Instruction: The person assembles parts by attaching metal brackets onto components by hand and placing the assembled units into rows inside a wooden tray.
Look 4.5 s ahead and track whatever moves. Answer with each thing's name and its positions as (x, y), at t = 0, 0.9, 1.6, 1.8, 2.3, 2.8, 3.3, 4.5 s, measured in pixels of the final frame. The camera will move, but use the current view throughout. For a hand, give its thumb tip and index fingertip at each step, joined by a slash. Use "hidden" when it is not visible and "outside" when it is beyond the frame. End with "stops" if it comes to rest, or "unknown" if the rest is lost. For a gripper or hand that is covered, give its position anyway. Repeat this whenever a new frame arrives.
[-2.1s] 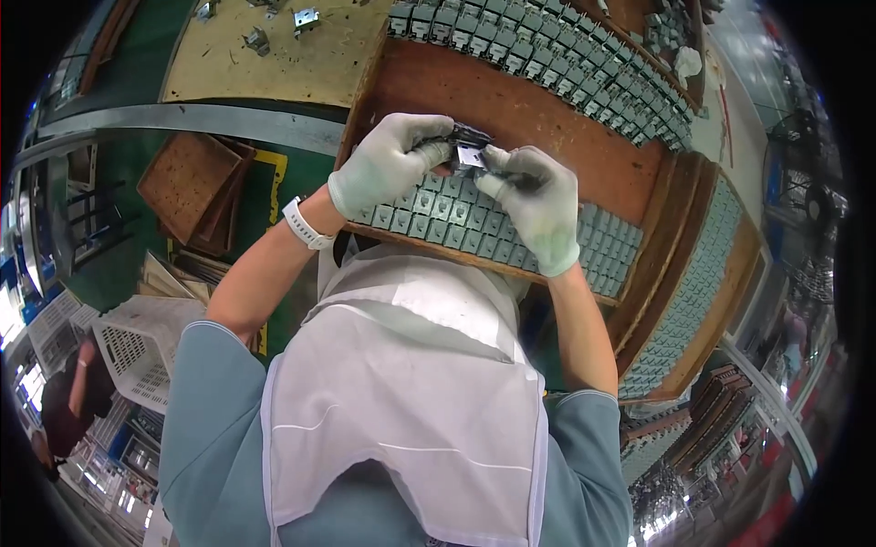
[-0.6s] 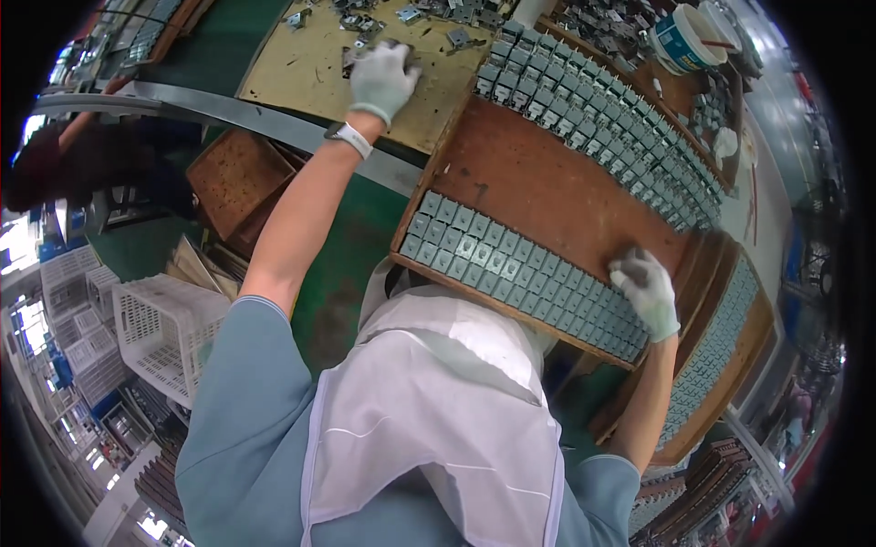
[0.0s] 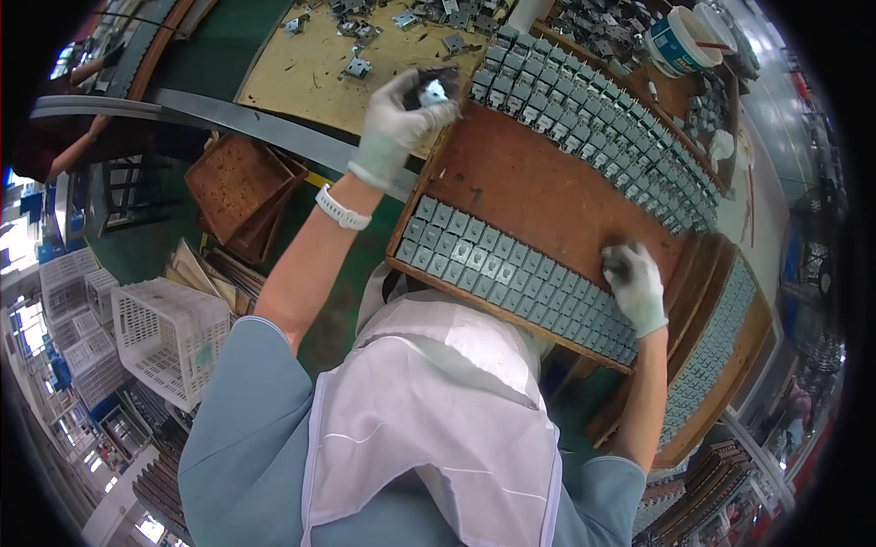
black hand tool: (435, 75) (536, 191) (541, 202) (560, 203) (361, 58) (401, 74) (463, 126) (537, 193)
metal bracket: (434, 94) (542, 217) (547, 229) (564, 226) (697, 254) hidden hidden hidden
metal bracket: (357, 67) (357, 67) (357, 67) (357, 67) (357, 67) (431, 84) (486, 143) (543, 221)
small grey metal component: (616, 263) (561, 217) hidden hidden hidden hidden hidden hidden
left hand: (452, 104)/(441, 72) (519, 203)/(531, 197) (527, 219)/(541, 215) (542, 214)/(555, 207) (381, 65)/(365, 49) (415, 85)/(414, 72) (472, 157)/(489, 133) (520, 204)/(535, 199)
right hand: (613, 269)/(609, 251) (549, 235)/(558, 227) (539, 255)/(561, 224) (557, 240)/(574, 210) (681, 253)/(708, 239) (626, 300)/(626, 284) (618, 277)/(617, 258) (544, 242)/(559, 222)

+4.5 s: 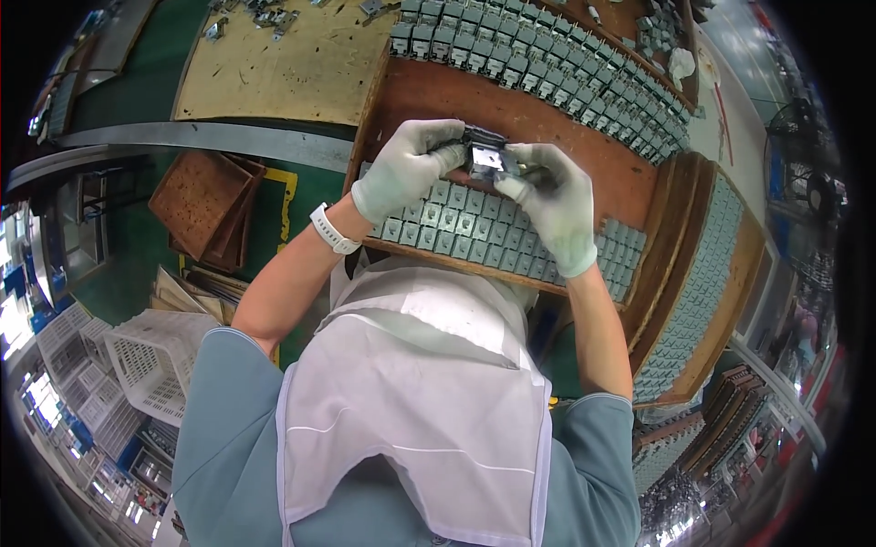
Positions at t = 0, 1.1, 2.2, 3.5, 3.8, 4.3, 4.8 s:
black hand tool: (482, 137) (496, 88) (345, 30) (462, 128) (469, 143) (492, 150) (511, 122)
metal bracket: (486, 161) (669, 166) hidden hidden hidden hidden hidden
metal bracket: hidden hidden hidden (471, 151) (475, 165) (495, 173) (678, 199)
left hand: (465, 151)/(481, 143) (473, 110)/(491, 95) (347, 58)/(347, 33) (452, 146)/(462, 132) (456, 161)/(469, 150) (473, 165)/(489, 151) (493, 148)/(508, 131)
right hand: (499, 185)/(511, 162) (652, 169)/(684, 144) (614, 240)/(610, 225) (497, 162)/(499, 133) (493, 183)/(500, 171) (492, 193)/(516, 161) (665, 194)/(689, 191)

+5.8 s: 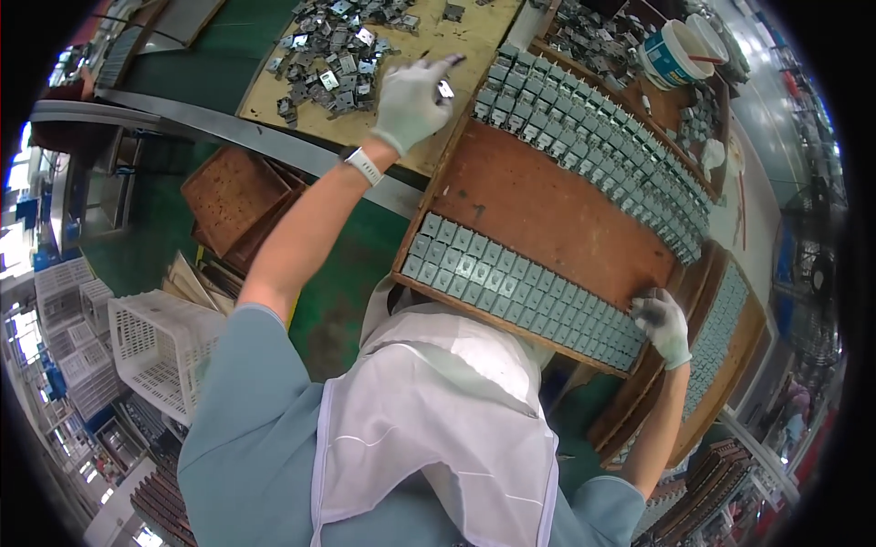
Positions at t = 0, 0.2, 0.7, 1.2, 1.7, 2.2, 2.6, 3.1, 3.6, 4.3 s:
black hand tool: (449, 64) (405, 79) (516, 169) (523, 207) (537, 223) (559, 195) (502, 138) (388, 97) (455, 99) (474, 82)
red-handled brush: (706, 59) (706, 59) (706, 59) (706, 59) (706, 59) (706, 59) (709, 60) (597, 156) (595, 169) (693, 259)
metal bracket: (445, 90) (426, 93) (521, 192) (528, 229) (543, 247) (569, 219) (518, 152) (397, 114) (456, 124) (480, 126)
small grey metal component: hidden hidden (587, 231) (548, 226) hidden hidden hidden hidden hidden hidden
left hand: (439, 94)/(453, 73) (413, 95)/(413, 74) (501, 187)/(525, 168) (510, 221)/(521, 213) (525, 236)/(540, 234) (544, 230)/(563, 201) (518, 182)/(519, 150) (406, 122)/(400, 101) (473, 134)/(463, 103) (478, 133)/(466, 84)
right hand: (638, 319)/(636, 303) (640, 292)/(640, 276) (592, 251)/(589, 217) (541, 248)/(546, 228) (535, 268)/(560, 245) (569, 221)/(572, 186) (684, 54)/(689, 52) (652, 176)/(629, 164) (612, 164)/(605, 154) (706, 249)/(700, 241)

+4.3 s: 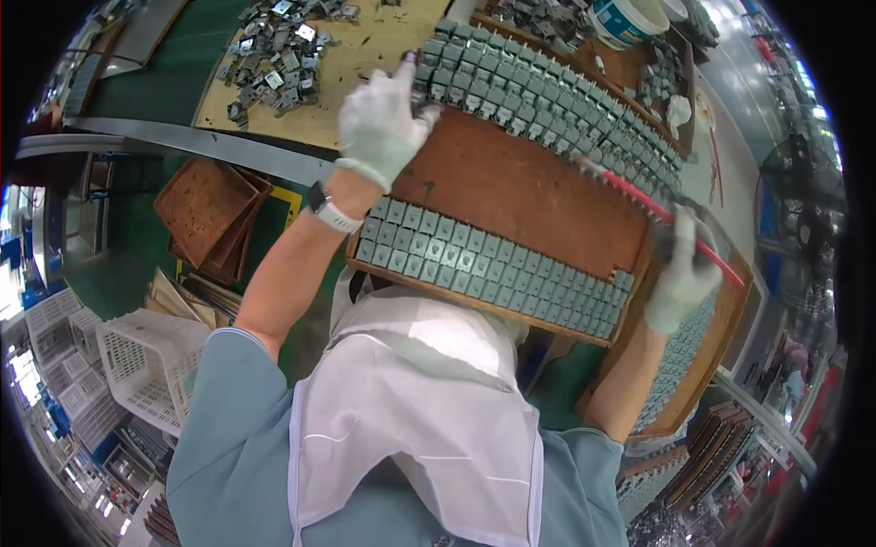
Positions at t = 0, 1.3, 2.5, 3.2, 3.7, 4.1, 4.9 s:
black hand tool: (413, 59) outside hidden hidden hidden hidden hidden
red-handled brush: (660, 212) (693, 39) hidden (674, 28) stops
left hand: (423, 109)/(406, 62) (426, 11)/(446, 1) outside outside outside outside outside
right hand: (677, 203)/(670, 196) (676, 42)/(675, 49) outside outside outside outside outside

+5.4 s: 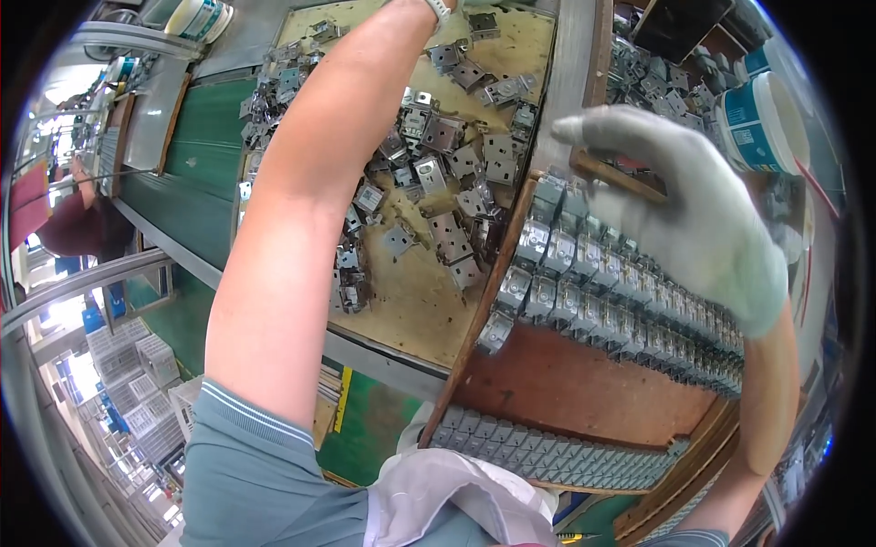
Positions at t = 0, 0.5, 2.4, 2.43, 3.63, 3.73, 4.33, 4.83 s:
black hand tool: hidden hidden (482, 380) (488, 376) (524, 422) (520, 419) (480, 239) (416, 271)
metal bracket: hidden hidden (463, 440) (468, 436) (515, 477) (513, 475) (523, 339) (510, 370)
left hand: outside (521, 13)/(535, 2) (455, 388)/(473, 375) (466, 389)/(483, 378) (507, 441)/(525, 428) (503, 432)/(522, 416) (456, 279)/(463, 245) (421, 303)/(420, 277)
right hand: (600, 201)/(582, 129) (624, 319)/(626, 222) (517, 435)/(517, 403) (517, 435)/(520, 401) (515, 465)/(546, 417) (514, 463)/(543, 415) (516, 318)/(544, 283) (476, 408)/(469, 390)

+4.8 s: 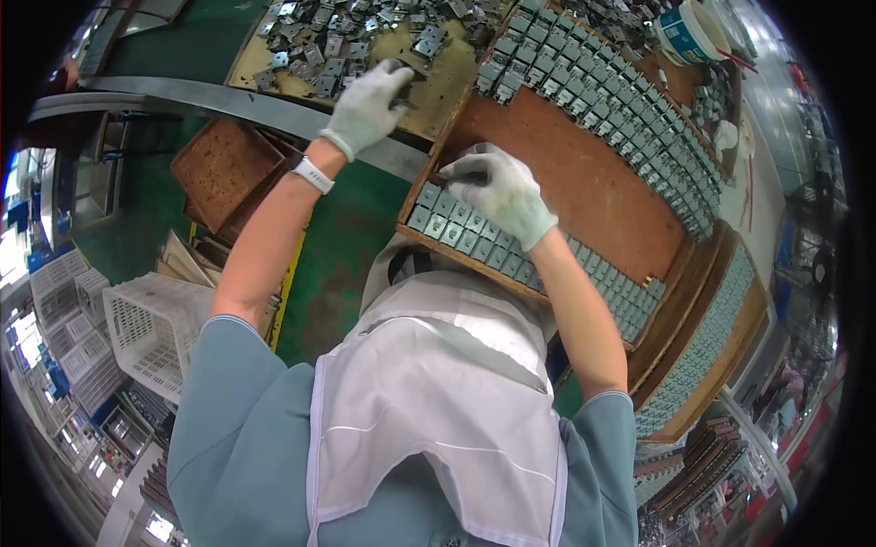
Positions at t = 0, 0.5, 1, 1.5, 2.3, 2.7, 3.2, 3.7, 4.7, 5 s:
black hand tool: (405, 71) (399, 67) (464, 110) (474, 128) (496, 163) (501, 122) (450, 85) (412, 61) (477, 117) (482, 131)
metal bracket: hidden (421, 87) (460, 138) (485, 150) (500, 189) (515, 144) (526, 93) stops
metal bracket: (428, 42) (428, 42) (428, 42) (428, 42) (428, 42) (428, 42) (423, 59) (420, 72) (478, 145) (487, 155)
small grey metal component: (454, 172) (451, 165) (514, 133) (515, 145) hidden hidden hidden hidden hidden hidden
left hand: (403, 105)/(409, 76) (407, 79)/(411, 63) (440, 117)/(466, 111) (466, 146)/(477, 134) (474, 175)/(494, 169) (487, 147)/(502, 124) (428, 53)/(421, 24) (401, 81)/(405, 61) (458, 141)/(472, 122) (468, 150)/(483, 135)
right hand: (458, 183)/(449, 167) (457, 165)/(442, 152) (516, 150)/(516, 123) (508, 167)/(510, 141) (496, 210)/(512, 171) (492, 162)/(531, 122) (510, 125)/(544, 84) (474, 178)/(462, 169) (501, 153)/(501, 123) (505, 168)/(505, 145)

